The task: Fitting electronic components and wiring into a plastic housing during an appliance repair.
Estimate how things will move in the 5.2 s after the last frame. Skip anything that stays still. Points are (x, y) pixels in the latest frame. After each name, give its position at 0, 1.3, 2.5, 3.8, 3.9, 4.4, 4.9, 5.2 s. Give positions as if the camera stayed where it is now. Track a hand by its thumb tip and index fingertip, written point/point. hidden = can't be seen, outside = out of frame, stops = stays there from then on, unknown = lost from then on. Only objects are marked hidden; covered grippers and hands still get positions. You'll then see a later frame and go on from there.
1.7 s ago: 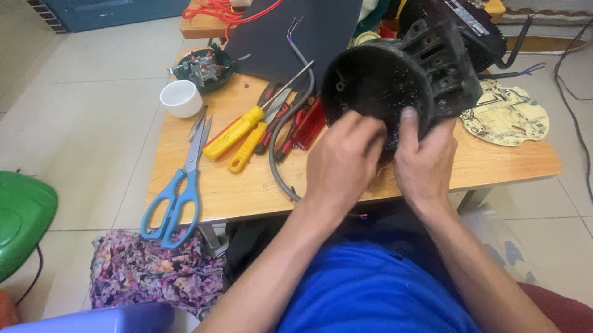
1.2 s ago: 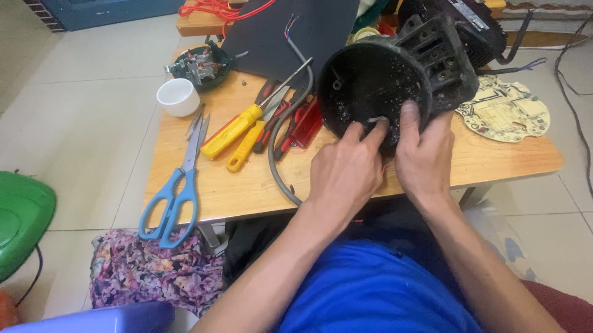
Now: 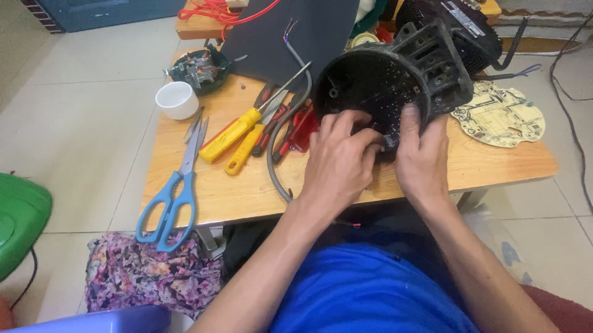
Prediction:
round black plastic housing: (386, 91) (385, 84) (388, 78) (407, 90) stops
left hand: (371, 148)/(379, 146) (385, 145)/(381, 137) (379, 144)/(382, 142) (372, 142)/(369, 140) (372, 147)/(374, 143) (383, 146)/(375, 135) (387, 145)/(382, 141) (386, 142)/(381, 138)
right hand: (411, 107)/(411, 108) (407, 104)/(416, 106) (406, 103)/(417, 106) (439, 102)/(427, 116) stops

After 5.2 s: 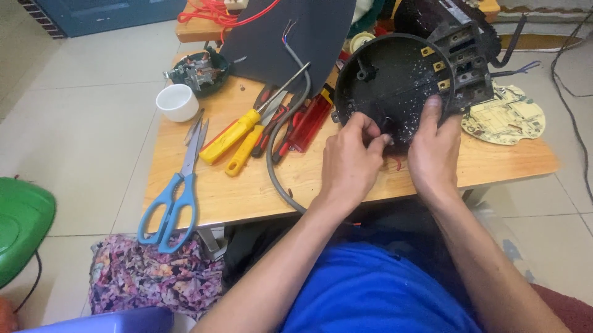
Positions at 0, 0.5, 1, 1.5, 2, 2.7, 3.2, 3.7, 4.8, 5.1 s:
round black plastic housing: (405, 89) (404, 89) (397, 90) (392, 89) (395, 90) (403, 88) (399, 91) (404, 91) (396, 89) (398, 90)
small grey cleaning wad: (389, 141) (381, 140) (378, 144) (376, 147) hidden hidden (390, 150) hidden hidden hidden
left hand: (384, 142)/(379, 138) (377, 144)/(371, 138) (373, 147)/(370, 138) (373, 153)/(368, 147) (374, 159)/(377, 156) (369, 142)/(370, 135) (383, 157)/(378, 148) (370, 148)/(373, 140) (358, 132)/(355, 125) (362, 139)/(359, 137)
right hand: (435, 103)/(426, 119) (436, 101)/(429, 120) (418, 101)/(433, 108) (417, 101)/(425, 108) (417, 105)/(427, 106) (432, 103)/(426, 120) (430, 104)/(421, 120) (442, 88)/(441, 91) (413, 121)/(439, 96) (413, 123)/(440, 95)

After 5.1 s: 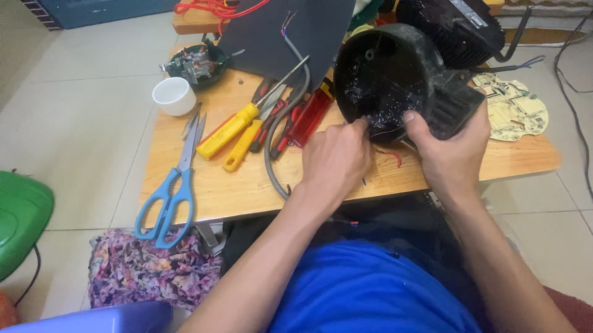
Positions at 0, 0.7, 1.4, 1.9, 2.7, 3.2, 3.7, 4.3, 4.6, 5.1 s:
left hand: (362, 135)/(358, 134) (374, 135)/(368, 140) (362, 140)/(359, 118) (366, 140)/(368, 119) (360, 147)/(353, 136) (362, 145)/(352, 135) (369, 144)/(364, 139) (364, 150)/(355, 143) (368, 148)/(367, 144) (367, 154)/(369, 141)
right hand: (413, 119)/(442, 90) (409, 120)/(436, 99) (411, 120)/(440, 93) (412, 118)/(441, 91) (410, 117)/(438, 96) (408, 118)/(437, 99) (403, 109)/(435, 103) (410, 118)/(440, 96) (410, 117)/(437, 96) (412, 116)/(441, 91)

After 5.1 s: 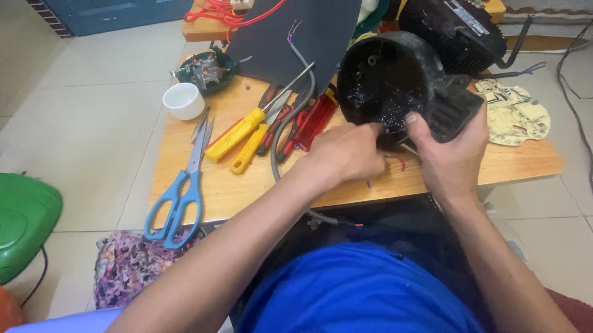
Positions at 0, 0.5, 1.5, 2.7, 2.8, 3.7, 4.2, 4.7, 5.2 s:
small metal tweezers: (200, 125) (200, 125) (200, 125) (200, 125) (200, 125) (200, 125) (202, 123) (203, 121) (205, 79)
left hand: (370, 158)/(372, 145) (365, 157)/(375, 135) (375, 153)/(361, 133) (380, 152)/(364, 139) (377, 147)/(365, 144) (301, 123)/(298, 122) (203, 110)/(200, 116) (196, 129)/(191, 125) (212, 87)/(207, 86)
right hand: (415, 120)/(443, 96) (413, 121)/(442, 99) (415, 120)/(443, 100) (413, 120)/(440, 99) (414, 120)/(442, 99) (419, 114)/(446, 93) (416, 115)/(444, 95) (428, 109)/(449, 97) (428, 110)/(449, 95)

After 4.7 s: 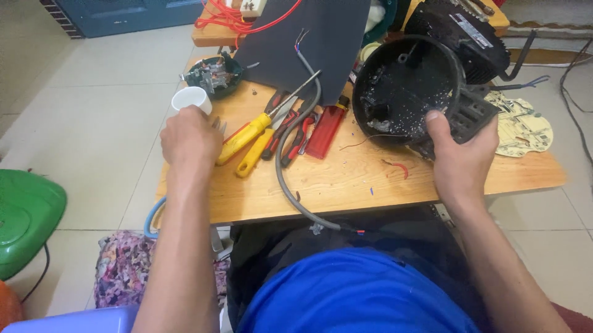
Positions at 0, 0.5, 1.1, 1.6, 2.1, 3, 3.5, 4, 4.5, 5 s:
small metal tweezers: (215, 123) (222, 82) (376, 123) hidden hidden hidden hidden hidden hidden hidden
left hand: (208, 130)/(203, 126) (228, 90)/(222, 89) (370, 129)/(364, 128) (368, 131)/(365, 131) (367, 135)/(366, 131) (367, 128)/(368, 129) (375, 130)/(374, 131) (372, 141)/(372, 131) (369, 135)/(374, 135) (367, 144)/(368, 135)
right hand: (437, 118)/(458, 107) (437, 119)/(458, 105) (436, 121)/(460, 106) (431, 121)/(456, 105) (432, 117)/(458, 112) (431, 114)/(459, 110) (427, 117)/(457, 109) stops

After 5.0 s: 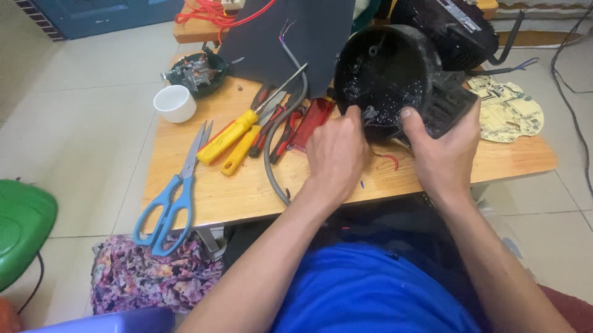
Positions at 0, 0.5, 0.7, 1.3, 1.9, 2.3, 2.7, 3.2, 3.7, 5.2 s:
left hand: (353, 136)/(355, 127) (354, 128)/(356, 126) (358, 123)/(360, 123) (356, 120)/(359, 123) (359, 121)/(361, 122) (358, 131)/(358, 121) (354, 137)/(355, 118) (355, 132)/(356, 122) (363, 130)/(369, 128) (352, 125)/(354, 119)

